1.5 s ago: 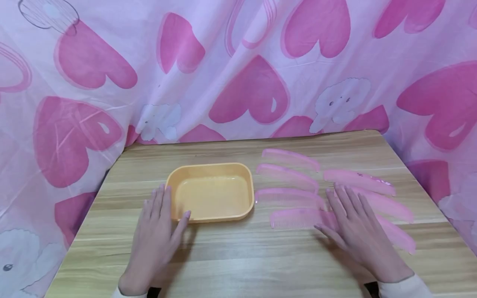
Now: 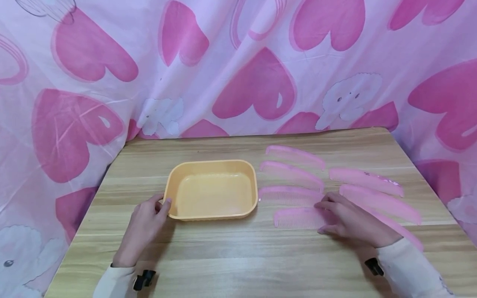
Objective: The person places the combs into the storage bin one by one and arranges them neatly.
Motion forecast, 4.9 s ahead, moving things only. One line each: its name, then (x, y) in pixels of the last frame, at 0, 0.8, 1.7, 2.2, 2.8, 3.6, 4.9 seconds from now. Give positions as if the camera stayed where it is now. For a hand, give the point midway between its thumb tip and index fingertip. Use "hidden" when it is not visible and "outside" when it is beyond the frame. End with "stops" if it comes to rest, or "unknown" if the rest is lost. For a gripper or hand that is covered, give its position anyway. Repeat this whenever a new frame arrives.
pink plastic comb: (306, 217) (305, 218) (305, 210) (296, 192) (263, 174) (215, 177) (211, 195)
right hand: (320, 223) (319, 225) (321, 216) (312, 197) (280, 178) (230, 178) (224, 198)

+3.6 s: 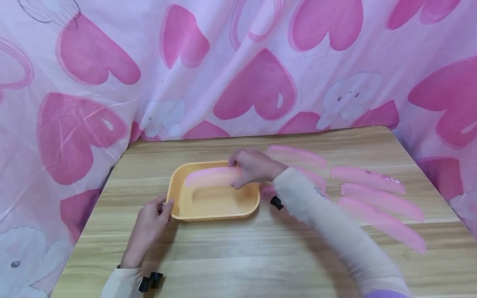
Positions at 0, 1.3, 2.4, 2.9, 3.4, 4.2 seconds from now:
pink plastic comb: (217, 177) (213, 195) (217, 195) stops
pink plastic comb: (268, 193) (268, 193) (268, 193) (268, 193) (268, 193) (293, 194)
right hand: (232, 178) (226, 198) (261, 178) (289, 181) (304, 190) (306, 199)

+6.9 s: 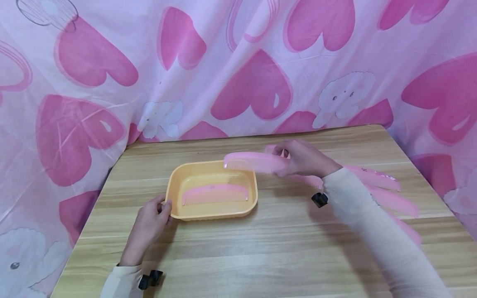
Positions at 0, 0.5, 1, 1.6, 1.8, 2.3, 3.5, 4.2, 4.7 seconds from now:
pink plastic comb: (259, 162) (234, 166) (216, 176) (212, 188) (212, 191) stops
right hand: (276, 166) (251, 169) (235, 177) (226, 188) (226, 192) (227, 195) (236, 172) (269, 162) (292, 166)

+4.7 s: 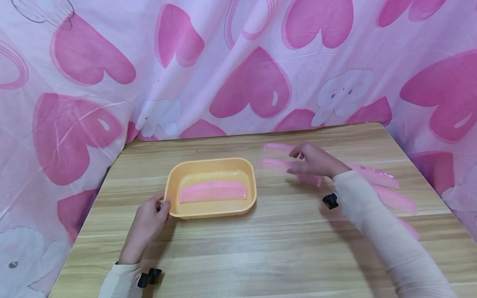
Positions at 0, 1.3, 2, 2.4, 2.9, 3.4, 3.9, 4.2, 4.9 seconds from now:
pink plastic comb: (288, 168) (289, 169) (289, 167) (289, 164) (284, 156) (268, 151) (239, 152) (221, 160) (208, 181)
right hand: (290, 164) (301, 176) (302, 178) (301, 172) (299, 164) (284, 157) (257, 158) (240, 164) (223, 183)

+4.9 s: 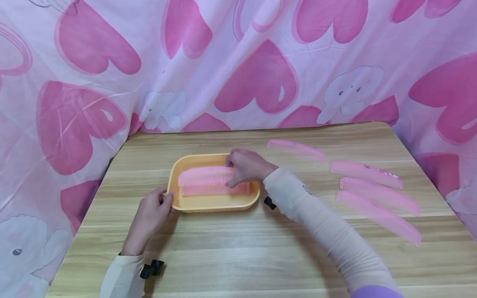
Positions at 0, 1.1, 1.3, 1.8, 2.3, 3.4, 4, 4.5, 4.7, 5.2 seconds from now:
pink plastic comb: (212, 176) (216, 185) stops
pink plastic comb: (380, 214) (380, 214) (380, 214) (380, 214) (380, 214) (377, 212) (365, 201) (324, 179) (309, 172) (261, 165)
right hand: (227, 178) (233, 175) (250, 169) (307, 171) (361, 194) (379, 213) (365, 203) unknown

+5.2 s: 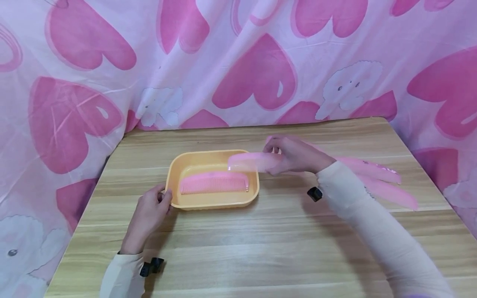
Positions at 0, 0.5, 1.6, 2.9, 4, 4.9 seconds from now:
pink plastic comb: (260, 162) (229, 164) (212, 180) (215, 181) stops
right hand: (268, 165) (235, 166) (215, 183) (248, 159) (357, 162) (380, 189)

